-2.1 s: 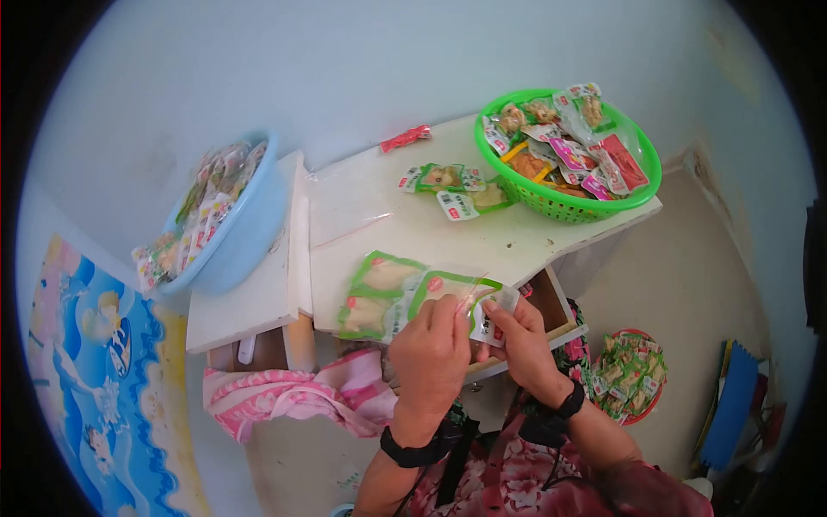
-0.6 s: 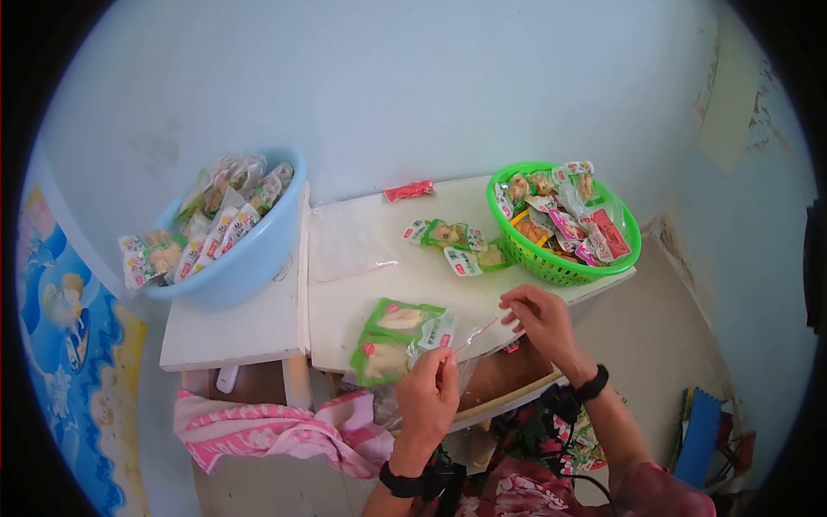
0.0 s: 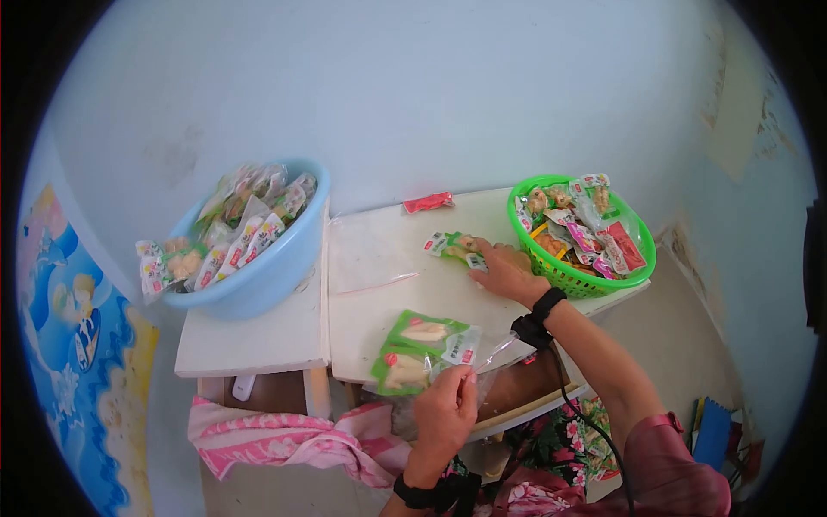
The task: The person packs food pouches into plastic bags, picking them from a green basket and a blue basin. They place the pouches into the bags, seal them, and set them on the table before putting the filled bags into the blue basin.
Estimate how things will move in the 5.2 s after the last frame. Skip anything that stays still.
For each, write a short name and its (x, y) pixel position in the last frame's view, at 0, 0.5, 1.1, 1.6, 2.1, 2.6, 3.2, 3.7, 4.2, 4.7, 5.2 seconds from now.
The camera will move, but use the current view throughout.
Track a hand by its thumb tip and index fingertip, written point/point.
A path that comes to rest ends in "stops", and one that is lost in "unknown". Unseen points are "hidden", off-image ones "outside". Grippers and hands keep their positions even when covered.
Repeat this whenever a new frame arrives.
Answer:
clear plastic bag with green pouches: (437, 355) (430, 355) (434, 357) (443, 360) (453, 360) (460, 359) (462, 359) (448, 360) (436, 359) stops
green and white food pouch: (413, 372) (411, 371) (413, 372) (423, 374) (430, 374) (440, 373) (428, 368) (407, 369) hidden hidden hidden
green and white food pouch: (452, 247) (450, 253) (450, 274) (489, 283) (552, 382) (538, 383) (480, 371) (453, 376) (420, 372) (411, 363) (404, 366)
left hand: (472, 379)/(469, 373) (470, 379)/(467, 373) (474, 387)/(473, 379) (494, 399)/(492, 382) (489, 399)/(485, 393) (496, 392)/(492, 389) (513, 390)/(511, 382) (502, 386)/(503, 377) (486, 391)/(488, 383) (477, 378)/(476, 373) (461, 371)/(455, 365)
right hand: (481, 274)/(480, 247) (471, 262)/(454, 239) (458, 287)/(448, 278) (501, 290)/(500, 279) (571, 369)/(564, 356) (564, 384)/(554, 370) (510, 378)/(499, 369) (491, 398)/(483, 400) (465, 397)/(457, 396) (448, 386)/(440, 385) (569, 365)/(557, 351)

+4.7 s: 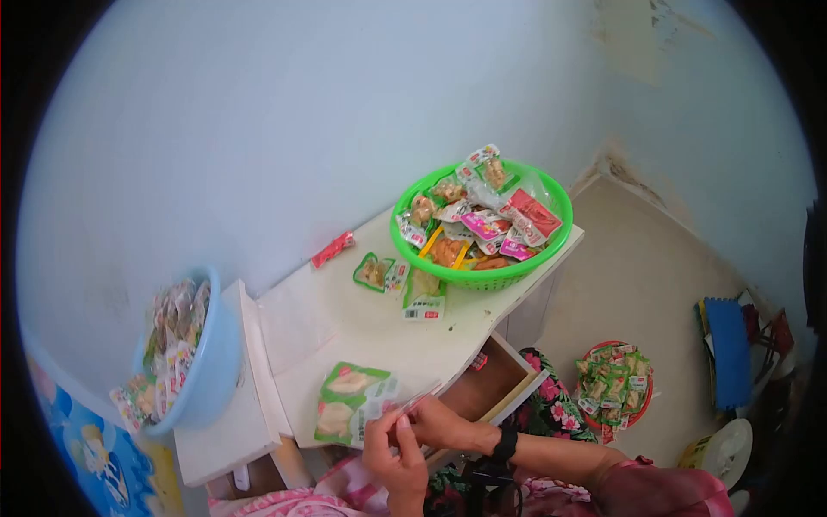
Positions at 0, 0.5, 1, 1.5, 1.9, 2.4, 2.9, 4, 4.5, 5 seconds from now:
red snack pouch: (532, 215) (532, 215) (529, 207) (463, 216) (463, 229) (463, 229) (463, 229) (519, 210) (521, 239) (521, 239)
yellow-edged snack pouch: (446, 249) (446, 249) (446, 249) (446, 249) (446, 249) (446, 249) (446, 249) (487, 262) (483, 256) (483, 256)
right hand: (391, 427)/(386, 428) (489, 379)/(471, 369) (543, 213)/(547, 207) (497, 219)/(474, 197) (533, 208)/(513, 212) (528, 235)/(511, 240) (522, 225)/(512, 213) (519, 251)/(518, 259) (464, 245)/(460, 248) (475, 216)/(468, 214)

